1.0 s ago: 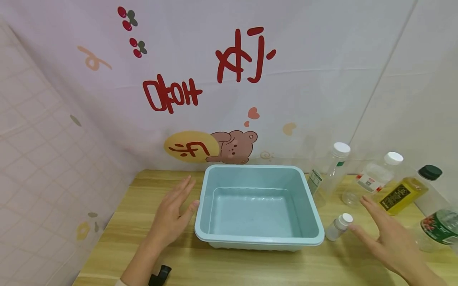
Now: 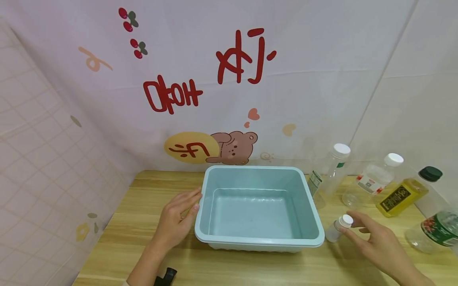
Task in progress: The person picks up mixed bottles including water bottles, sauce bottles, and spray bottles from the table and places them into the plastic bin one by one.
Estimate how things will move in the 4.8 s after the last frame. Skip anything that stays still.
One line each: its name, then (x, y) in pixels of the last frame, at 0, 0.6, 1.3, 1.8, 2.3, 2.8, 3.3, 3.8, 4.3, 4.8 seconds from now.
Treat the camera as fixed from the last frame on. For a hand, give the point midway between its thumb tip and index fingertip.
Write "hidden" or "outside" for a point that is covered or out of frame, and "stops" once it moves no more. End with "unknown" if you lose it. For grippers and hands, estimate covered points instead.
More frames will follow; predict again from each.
small white pill bottle: (339, 228) (339, 229) (343, 222) (349, 210) (353, 202) (346, 192) (330, 180) (306, 168) (278, 160) (256, 157)
right hand: (344, 223) (345, 224) (353, 216) (359, 204) (364, 198) (358, 187) (342, 175) (316, 163) (284, 151) (259, 148)

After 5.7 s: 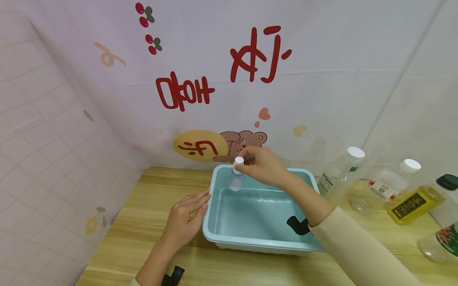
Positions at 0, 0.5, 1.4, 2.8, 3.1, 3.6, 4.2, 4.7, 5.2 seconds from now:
small white pill bottle: (237, 174) (232, 181) (234, 195) stops
right hand: (237, 167) (230, 176) (232, 191) (238, 174) (244, 168) (267, 161) (301, 160) (328, 153) (347, 150)

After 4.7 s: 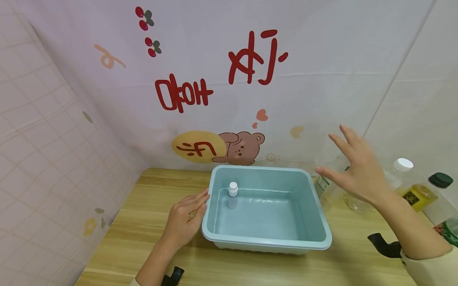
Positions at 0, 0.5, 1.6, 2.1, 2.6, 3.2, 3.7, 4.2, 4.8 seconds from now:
tall clear bottle with green-white label: (331, 181) (331, 181) (335, 178) (336, 177) (339, 172) (346, 162) (353, 152) (348, 142) (328, 138)
right hand: (324, 154) (342, 150) (346, 163) (347, 163) (352, 156) (363, 141) (375, 126) (372, 113) (353, 109)

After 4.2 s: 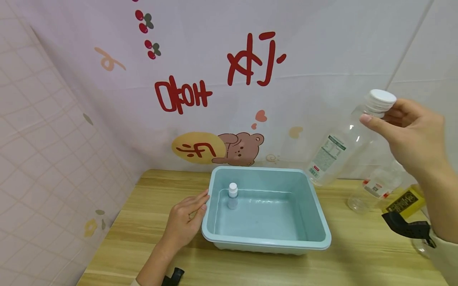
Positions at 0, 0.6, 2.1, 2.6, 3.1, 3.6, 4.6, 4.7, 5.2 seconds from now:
tall clear bottle with green-white label: (344, 141) (325, 137) (266, 166) (256, 181) (255, 188) stops
right hand: (369, 113) (350, 109) (270, 144) (259, 162) (257, 172) (259, 172) (264, 163) (266, 161) (278, 156)

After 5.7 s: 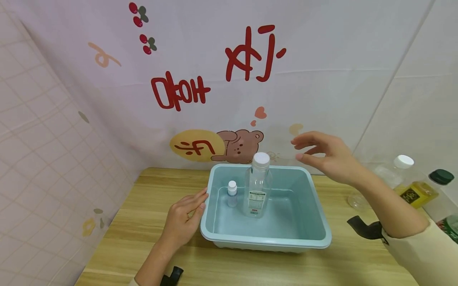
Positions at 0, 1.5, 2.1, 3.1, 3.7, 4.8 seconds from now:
right hand: (296, 150) (378, 158) (393, 159) (406, 165) (403, 170) (407, 164)

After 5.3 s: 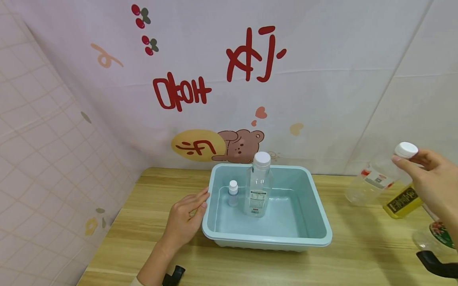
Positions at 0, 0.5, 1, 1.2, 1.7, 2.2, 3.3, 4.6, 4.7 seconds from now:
clear water bottle with red-white label: (379, 176) (381, 170) (384, 164) (381, 161) (371, 154) (356, 147) (311, 164) (292, 185) (291, 186)
right hand: (399, 155) (409, 152) (414, 144) (413, 141) (405, 133) (389, 125) (330, 145) (300, 167) (299, 167)

